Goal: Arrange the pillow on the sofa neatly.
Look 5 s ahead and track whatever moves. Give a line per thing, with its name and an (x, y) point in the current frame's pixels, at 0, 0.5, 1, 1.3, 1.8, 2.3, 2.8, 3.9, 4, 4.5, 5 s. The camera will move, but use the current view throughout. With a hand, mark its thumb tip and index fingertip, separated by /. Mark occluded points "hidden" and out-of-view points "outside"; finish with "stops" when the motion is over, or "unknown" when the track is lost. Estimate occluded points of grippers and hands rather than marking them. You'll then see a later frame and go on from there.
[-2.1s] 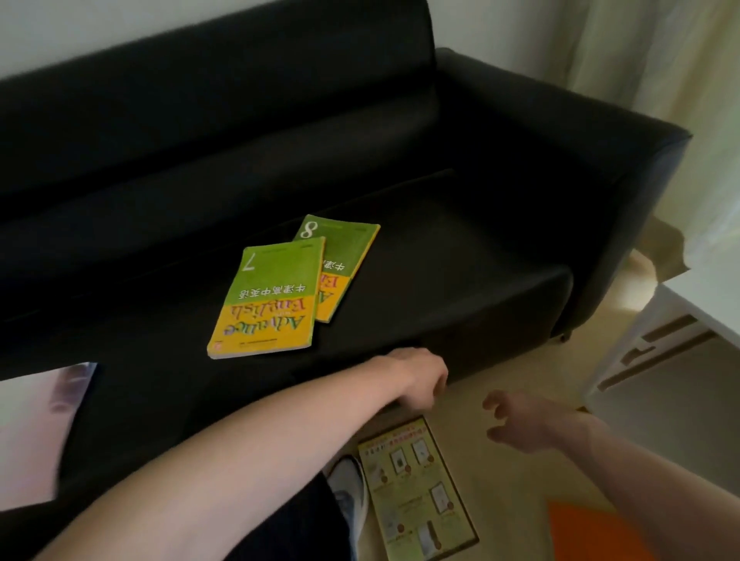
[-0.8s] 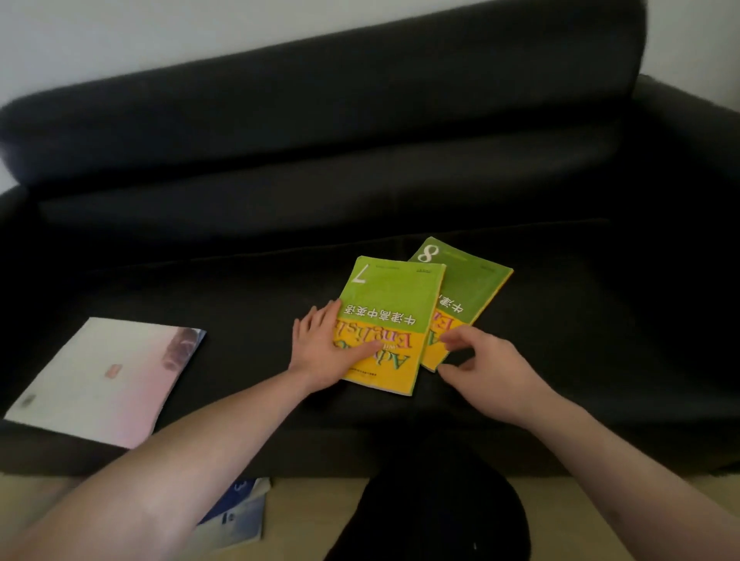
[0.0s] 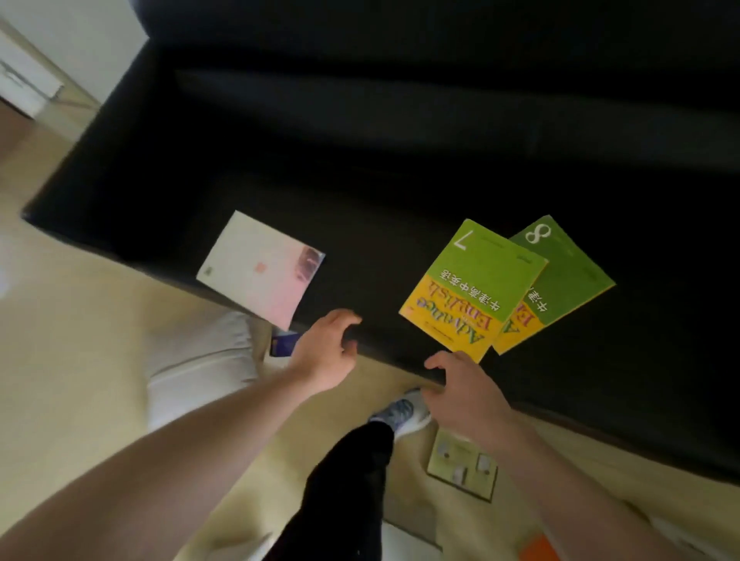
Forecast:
large square beige pillow: (202, 370) (202, 370) (202, 370) (194, 374) (182, 363) (135, 436) (76, 354) (168, 139) (178, 136) (219, 120) (248, 121)
left hand: (354, 341)/(360, 320) (186, 383)/(194, 371) (205, 405)/(221, 386) (249, 405)/(258, 395) (171, 403)/(170, 404) outside outside outside outside (60, 10)/(53, 12) (102, 6)/(108, 9)
right hand: (424, 385)/(424, 363) (242, 384)/(257, 369) (238, 410)/(251, 401) (286, 436)/(294, 428) (263, 461)/(273, 449) outside/(162, 469) outside/(119, 407) (113, 56)/(104, 28) (114, 27)/(103, 9) (184, 20)/(180, 1) (217, 14)/(227, 1)

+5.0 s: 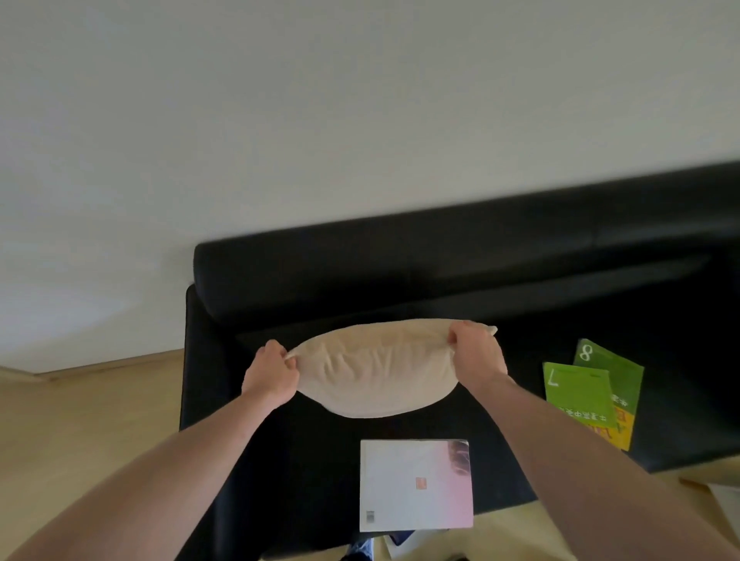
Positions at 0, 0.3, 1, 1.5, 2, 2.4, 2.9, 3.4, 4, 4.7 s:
large square beige pillow: (377, 367) (373, 353) (378, 349) stops
left hand: (289, 357)/(285, 353) (309, 385)/(313, 349) (388, 457)/(405, 421) outside outside outside outside outside outside outside
right hand: (460, 353)/(451, 337) (440, 374)/(425, 331) (483, 515)/(495, 469) outside outside outside outside outside outside outside

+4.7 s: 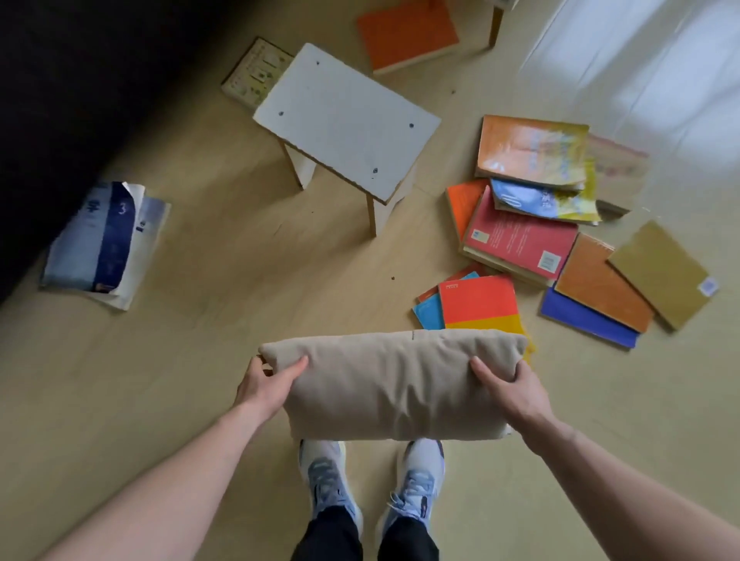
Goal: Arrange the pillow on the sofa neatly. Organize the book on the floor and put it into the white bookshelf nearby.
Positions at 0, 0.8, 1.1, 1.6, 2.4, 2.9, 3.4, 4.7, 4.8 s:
small rectangular beige pillow: (395, 385) hidden hidden hidden hidden hidden outside outside outside

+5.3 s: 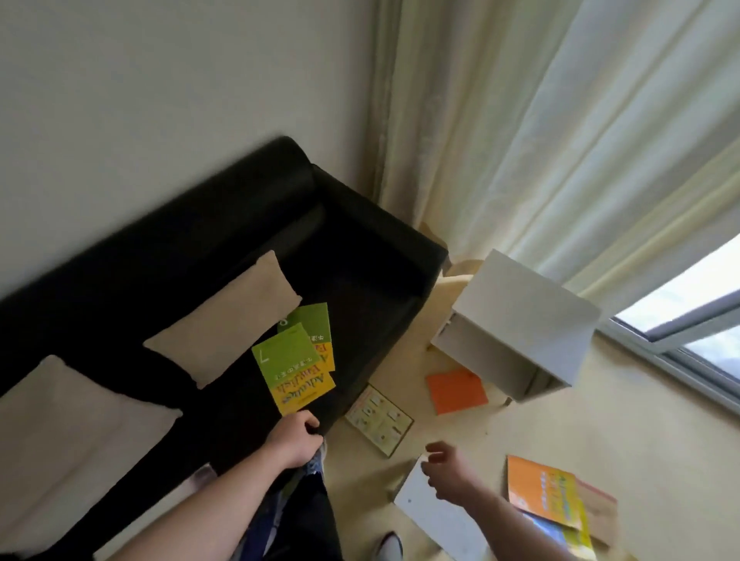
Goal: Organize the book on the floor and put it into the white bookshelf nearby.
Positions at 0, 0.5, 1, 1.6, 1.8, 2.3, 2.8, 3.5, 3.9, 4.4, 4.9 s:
left hand: (320, 435)/(317, 424) (389, 463)/(390, 445) (414, 472)/(416, 453) (433, 487)/(430, 467) (401, 466)/(397, 448) (359, 438)/(355, 425) (384, 419)/(375, 410) (389, 366)/(386, 363) (402, 390)/(399, 383) (403, 367)/(404, 366) (408, 361)/(409, 357)
right hand: (424, 469)/(427, 456) (503, 558)/(507, 539) outside/(561, 559) (580, 502)/(575, 479) (551, 476)/(548, 455) (498, 428)/(493, 411) (491, 374)/(483, 368) (468, 357)/(462, 350) (443, 381)/(439, 374) (428, 367)/(425, 357) (437, 366)/(434, 353)

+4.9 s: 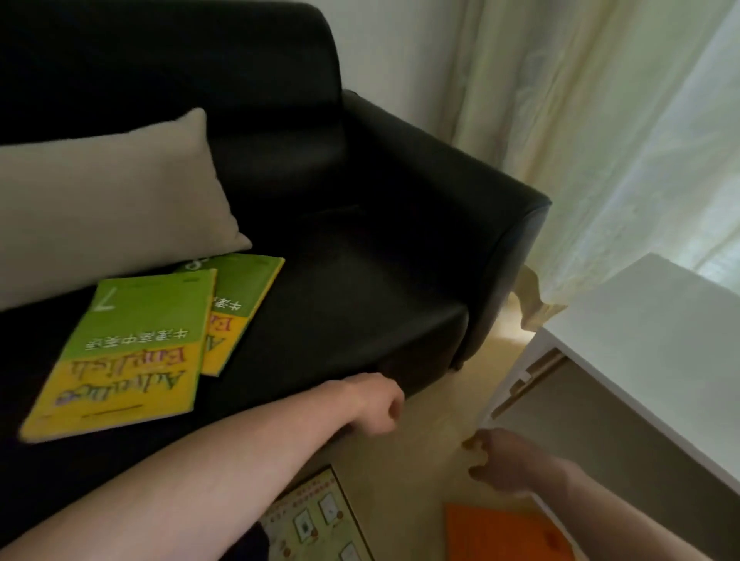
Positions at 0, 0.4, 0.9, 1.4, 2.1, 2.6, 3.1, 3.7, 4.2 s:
green and yellow English textbook number 7: (129, 347) (129, 347) (128, 345) (126, 336) (243, 348) (219, 352) (226, 327) (264, 326) (264, 326)
left hand: (396, 425)/(402, 417) (326, 353)/(330, 337) (161, 431)/(146, 364) (152, 373)/(173, 341) (117, 372)/(136, 345) outside outside outside (4, 419)/(56, 404)
right hand: (466, 465)/(467, 432) (417, 469)/(419, 420) (337, 463)/(340, 408) (309, 454)/(315, 397) (279, 377)/(280, 355) (222, 400)/(212, 369) (183, 418)/(205, 356) (176, 452)/(179, 386) (238, 527)/(239, 462)

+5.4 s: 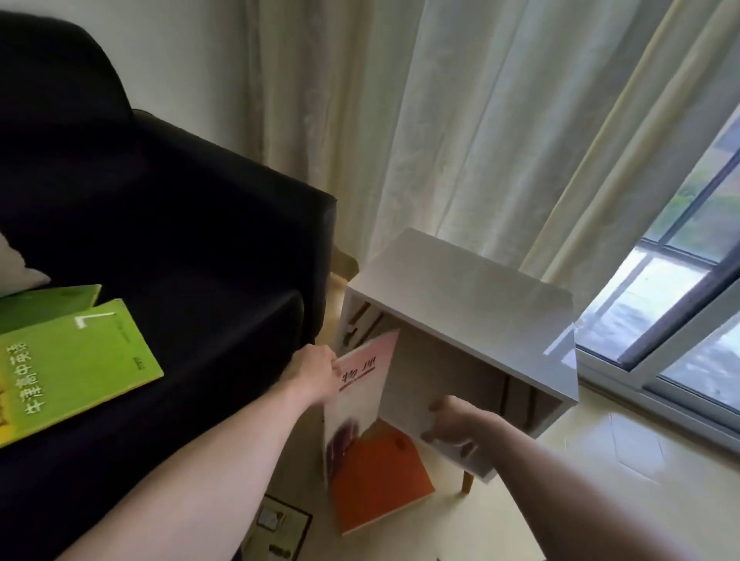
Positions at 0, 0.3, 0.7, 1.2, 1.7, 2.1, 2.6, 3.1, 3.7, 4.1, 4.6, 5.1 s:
white and pink physics textbook: (356, 401) (367, 379) (389, 346) (379, 339) (377, 343) (386, 355) (387, 344) (373, 347) (372, 348) (372, 349) (380, 343) (380, 343)
left hand: (340, 372)/(337, 374) (352, 334)/(345, 346) (366, 319)/(364, 333) (362, 314)/(358, 315) (358, 316)/(353, 326) (355, 317)/(353, 325) (360, 315)/(358, 322) (355, 320)/(350, 331) (357, 323)/(350, 330) (364, 319)/(352, 321) (421, 370)/(411, 363) (603, 532)/(589, 504)
right hand: (422, 438)/(432, 404) (422, 424)/(427, 397) (433, 423)/(437, 409) (420, 421)/(424, 413) (423, 419)/(427, 413) (419, 419)/(424, 410) (415, 417)/(422, 410) (419, 419)/(424, 414) (419, 419)/(423, 411) (421, 414)/(426, 411) (464, 417)/(465, 401) outside

